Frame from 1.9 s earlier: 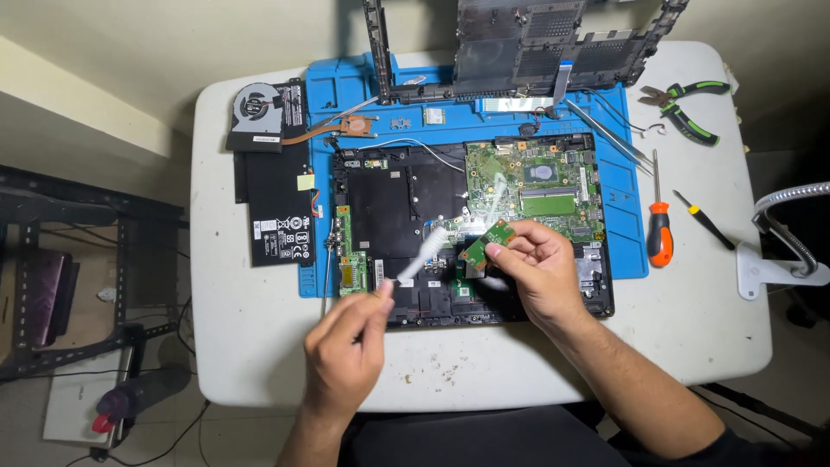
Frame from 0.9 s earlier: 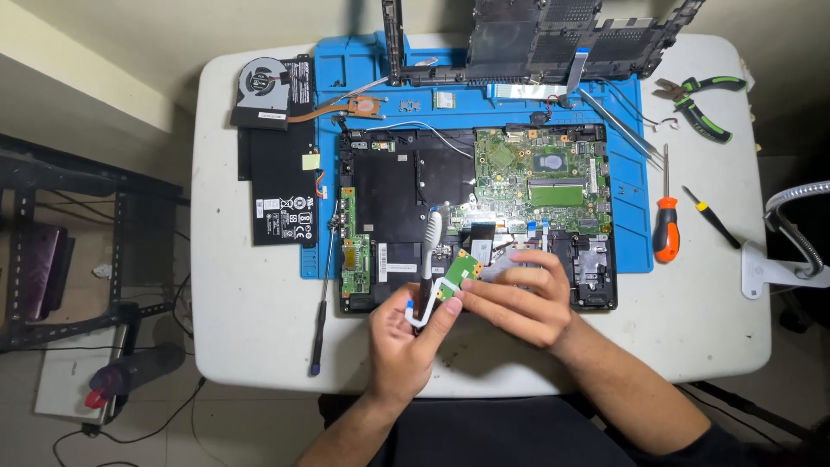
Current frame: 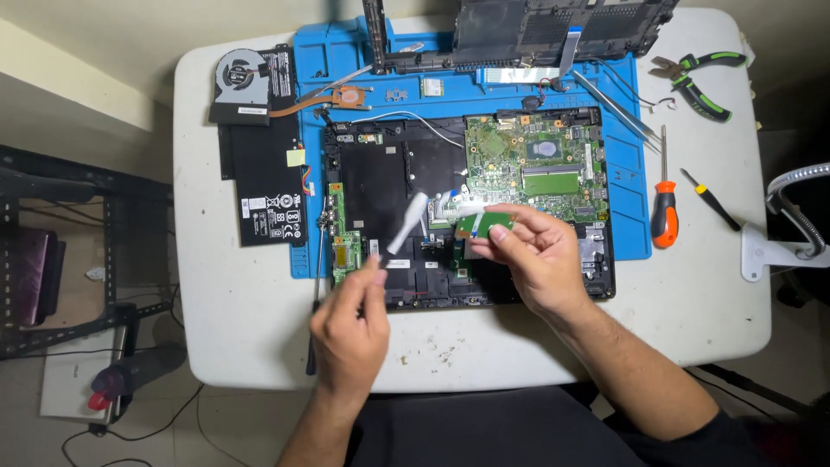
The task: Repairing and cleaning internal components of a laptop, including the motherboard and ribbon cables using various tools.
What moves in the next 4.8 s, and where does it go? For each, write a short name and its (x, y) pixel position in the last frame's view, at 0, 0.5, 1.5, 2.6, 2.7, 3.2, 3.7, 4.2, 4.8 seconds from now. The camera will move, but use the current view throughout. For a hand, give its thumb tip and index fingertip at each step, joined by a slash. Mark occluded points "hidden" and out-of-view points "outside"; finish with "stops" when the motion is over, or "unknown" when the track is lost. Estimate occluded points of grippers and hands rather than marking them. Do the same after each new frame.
white and black toothbrush: (392, 249) (428, 277) (416, 274) (405, 257) (405, 261) (358, 267) (360, 280) (378, 285) (380, 284)
small green circuit board with white ribbon cable: (484, 226) (478, 227) (473, 232) (479, 225) (480, 222) (503, 211) (513, 281) (488, 293) (486, 294)
left hand: (384, 285)/(384, 277) (398, 295)/(398, 279) (388, 296)/(390, 277) (396, 280)/(405, 281) (390, 283)/(394, 277) (350, 292)/(349, 275) (360, 302)/(356, 290) (376, 306)/(372, 293) (378, 305)/(372, 292)
right hand: (490, 235)/(485, 211) (489, 235)/(484, 212) (483, 238)/(475, 219) (487, 230)/(484, 209) (489, 229)/(485, 208) (527, 214)/(513, 197) (534, 279)/(529, 268) (505, 292)/(503, 283) (504, 293)/(502, 284)

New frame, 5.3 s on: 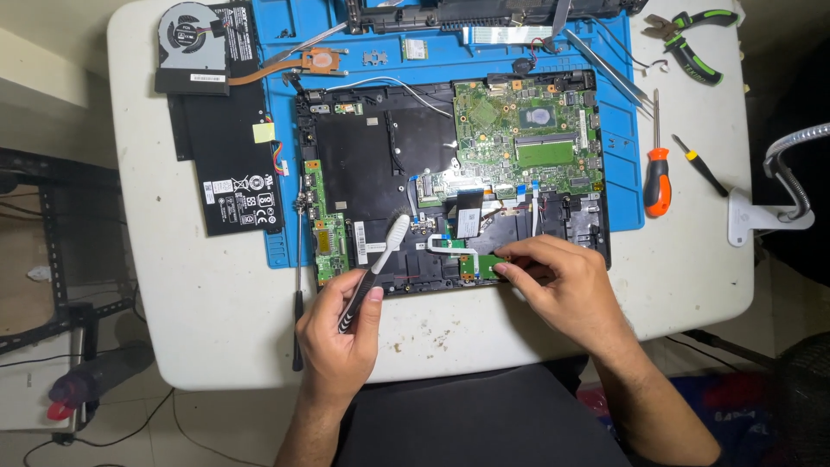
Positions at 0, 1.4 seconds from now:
right hand: (498, 269)/(499, 255) (488, 282)/(484, 252)

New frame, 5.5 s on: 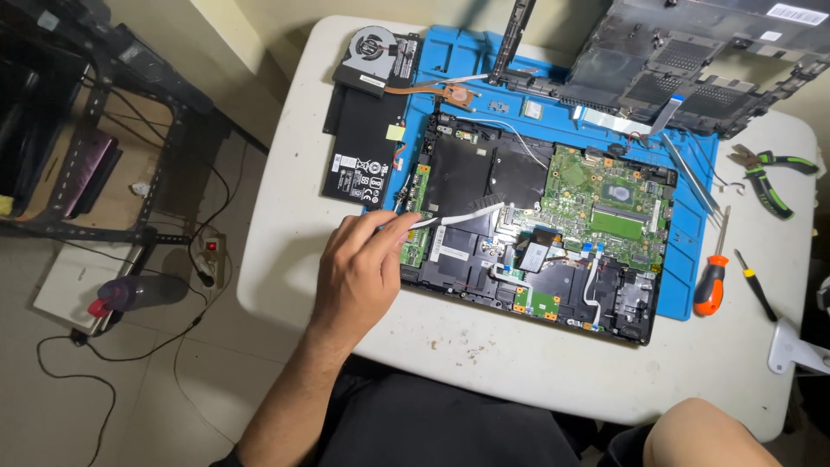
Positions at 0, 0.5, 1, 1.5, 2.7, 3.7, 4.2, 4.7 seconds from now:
white and black toothbrush: (438, 222) (438, 207) (434, 188) (560, 128) (539, 124) stops
long black screwdriver with blue cap: hidden hidden (416, 272) (416, 272) (416, 272) (479, 199) (526, 197) (497, 179)
left hand: (401, 233)/(420, 217) (401, 223)/(416, 206) (397, 205)/(409, 186) (518, 129)/(539, 118) (398, 247)/(383, 238) (400, 225)/(412, 214) (468, 194)/(475, 178) (497, 182)/(482, 184)

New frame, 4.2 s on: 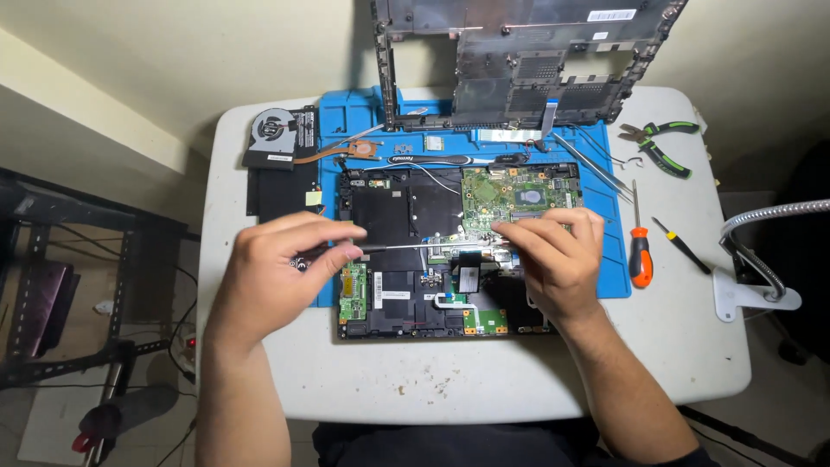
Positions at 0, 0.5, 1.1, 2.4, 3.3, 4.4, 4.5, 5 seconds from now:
long black screwdriver with blue cap: (386, 246) (374, 231) (374, 235) (377, 237) stops
left hand: (355, 250)/(358, 234) (389, 227)/(380, 231) (393, 235)/(383, 237) (394, 238)/(383, 241) (395, 240)/(382, 246) (377, 238)/(366, 242) (377, 237)/(367, 242) (387, 241)/(372, 244)
right hand: (507, 235)/(497, 227) (483, 242)/(481, 233) (479, 241)/(481, 235) (480, 243)/(484, 242) (476, 242)/(479, 244) (524, 235)/(542, 214) stops

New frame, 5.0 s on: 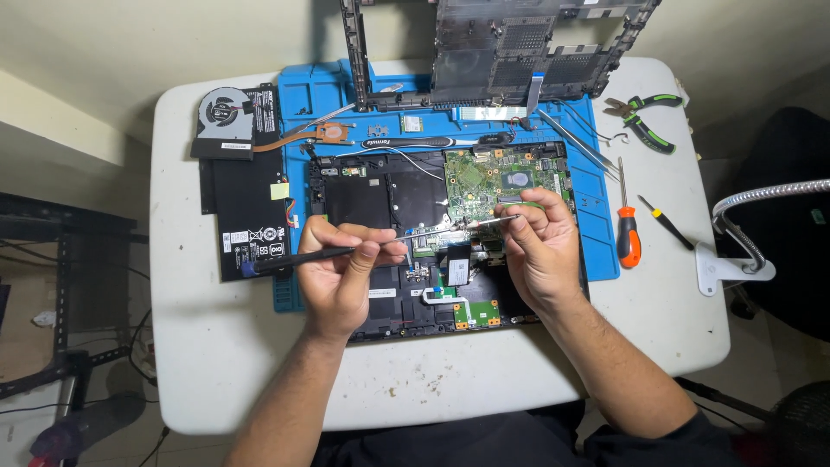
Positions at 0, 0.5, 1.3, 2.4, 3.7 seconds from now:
long black screwdriver with blue cap: (368, 246) (369, 242) (419, 287) (510, 294) (485, 288)
left hand: (371, 243)/(355, 246) (369, 237)/(354, 241) (448, 291)/(444, 293) (487, 294)/(506, 299) (498, 307)/(489, 286)
right hand: (516, 218)/(526, 196) (499, 223)/(527, 185) (474, 313)/(470, 257) (474, 305)/(481, 251) (476, 295)/(490, 264)

